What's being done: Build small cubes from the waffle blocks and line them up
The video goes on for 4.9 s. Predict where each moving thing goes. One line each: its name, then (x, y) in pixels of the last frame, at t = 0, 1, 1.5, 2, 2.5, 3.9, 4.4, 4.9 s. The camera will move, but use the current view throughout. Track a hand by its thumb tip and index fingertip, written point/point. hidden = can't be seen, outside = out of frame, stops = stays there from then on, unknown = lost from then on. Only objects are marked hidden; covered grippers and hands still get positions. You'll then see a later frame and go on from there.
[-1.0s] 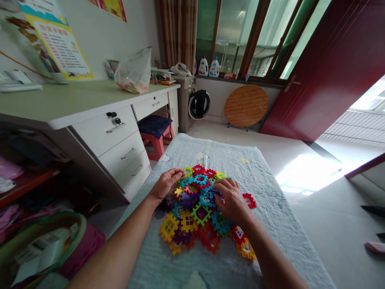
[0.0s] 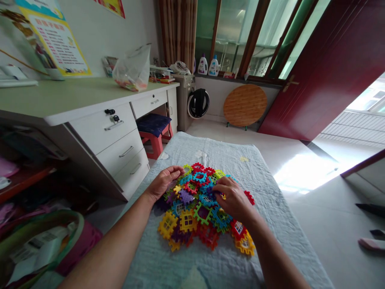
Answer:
dark purple waffle block: (214, 190) (240, 171) (249, 180) (250, 180) (253, 177) (256, 168) stops
left hand: (180, 172)/(183, 170) (181, 174)/(183, 171) (181, 174)/(184, 171) (181, 174)/(184, 171) (181, 174)/(184, 171) (183, 175)/(185, 172) (189, 172)/(188, 167) (201, 168)/(197, 165)
right hand: (217, 193)/(211, 193) (241, 179)/(240, 165) (246, 184)/(248, 174) (249, 183)/(250, 176) (250, 179)/(252, 173) (257, 174)/(252, 166) (256, 172)/(255, 160) (257, 175)/(250, 165)

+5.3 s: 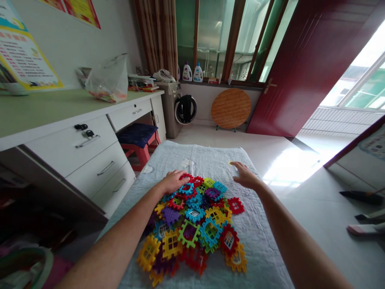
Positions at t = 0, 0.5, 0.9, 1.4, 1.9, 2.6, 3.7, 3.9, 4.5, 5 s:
lime green open-frame waffle block: (169, 185) (169, 185) (169, 185) (169, 185) (169, 185) (169, 185) (169, 185) (169, 185) (170, 184) (189, 191)
light blue waffle block: (220, 187) (222, 185) (224, 184) (227, 182) (231, 195) hidden hidden (231, 193) stops
lime green window waffle block: (209, 183) (211, 190) (219, 186) (218, 188) (218, 188) hidden (217, 188) (215, 187) (204, 200) (204, 200)
left hand: (190, 178)/(188, 175) (194, 195)/(196, 185) (177, 186)/(178, 179) (173, 183)/(175, 181) (172, 183)/(173, 180) (173, 183)/(173, 180) (172, 183)/(174, 180) (172, 184)/(173, 181) (172, 180)/(171, 177) (192, 189)/(191, 184)
right hand: (234, 179)/(228, 164) (215, 196)/(206, 189) (218, 184)/(219, 189) (226, 180)/(223, 178) (233, 186)/(230, 189) (211, 190)/(212, 190) (222, 187)/(218, 183) (217, 186)/(213, 179) (205, 190)/(202, 183) (195, 201)/(191, 190)

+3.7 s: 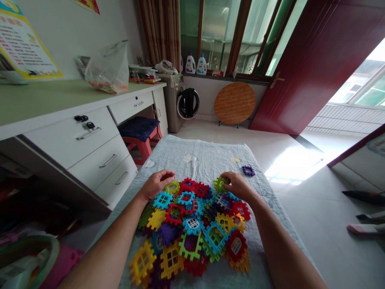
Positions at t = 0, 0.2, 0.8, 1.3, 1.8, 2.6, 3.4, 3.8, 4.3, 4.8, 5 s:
lime green open-frame waffle block: (173, 188) (173, 188) (175, 179) (195, 187) (221, 172) (220, 185) (233, 169) (235, 167) (235, 168) stops
lime green window waffle block: (220, 185) (219, 183) (207, 197) stops
left hand: (175, 178)/(176, 175) (174, 179)/(175, 176) (175, 175)/(174, 172) (195, 185)/(194, 180) (185, 180)/(187, 172) (172, 178)/(173, 173) stops
right hand: (226, 184)/(221, 180) (220, 182)/(216, 176) (209, 186)/(206, 179) (199, 198)/(195, 186) (220, 181)/(218, 167) (223, 192)/(217, 181) (235, 175)/(232, 163) (236, 173)/(232, 164) (237, 173)/(233, 163) (239, 174)/(233, 166) (238, 175)/(235, 161)

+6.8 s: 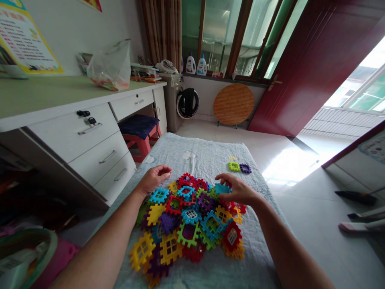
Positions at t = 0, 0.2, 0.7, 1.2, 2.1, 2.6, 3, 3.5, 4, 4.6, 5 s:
light blue waffle block: (232, 186) (232, 186) (232, 184) (231, 183) (223, 163) stops
right hand: (223, 196)/(216, 180) (234, 179)/(234, 168) (228, 187)/(228, 178) (229, 189)/(232, 180) (222, 169)/(221, 160) (224, 152)/(224, 149) (220, 170)/(219, 162) (225, 158)/(224, 152) (222, 170)/(220, 162) (208, 181)/(204, 175) (209, 183)/(201, 178)

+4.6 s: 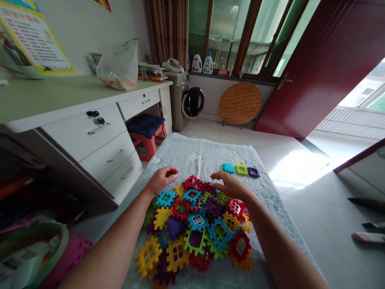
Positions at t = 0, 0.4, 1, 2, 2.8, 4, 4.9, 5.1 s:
right hand: (215, 185)/(211, 179) (216, 187)/(208, 182) (214, 186)/(208, 180) (233, 205)/(231, 197) (224, 181)/(225, 185) (216, 191)/(208, 184) (215, 187)/(214, 178) (216, 187)/(213, 179)

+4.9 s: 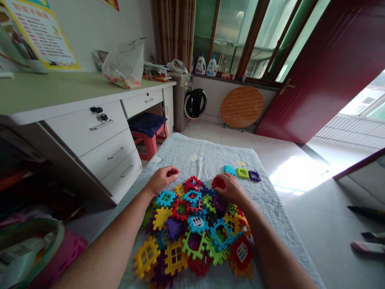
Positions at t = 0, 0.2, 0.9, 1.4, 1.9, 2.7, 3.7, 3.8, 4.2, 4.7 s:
red waffle block: (218, 184) (218, 184) (218, 184) (219, 187) (219, 183) (215, 166) stops
red waffle block with white window: hidden hidden hidden (219, 172) (228, 187) (246, 215) stops
right hand: (216, 189)/(215, 179) (216, 189)/(214, 180) (219, 189)/(216, 176) (219, 180)/(217, 165) (218, 189)/(220, 184) (215, 172)/(213, 163) (218, 171)/(215, 159) (223, 165)/(220, 155) (229, 176)/(226, 166) (230, 174)/(226, 162)

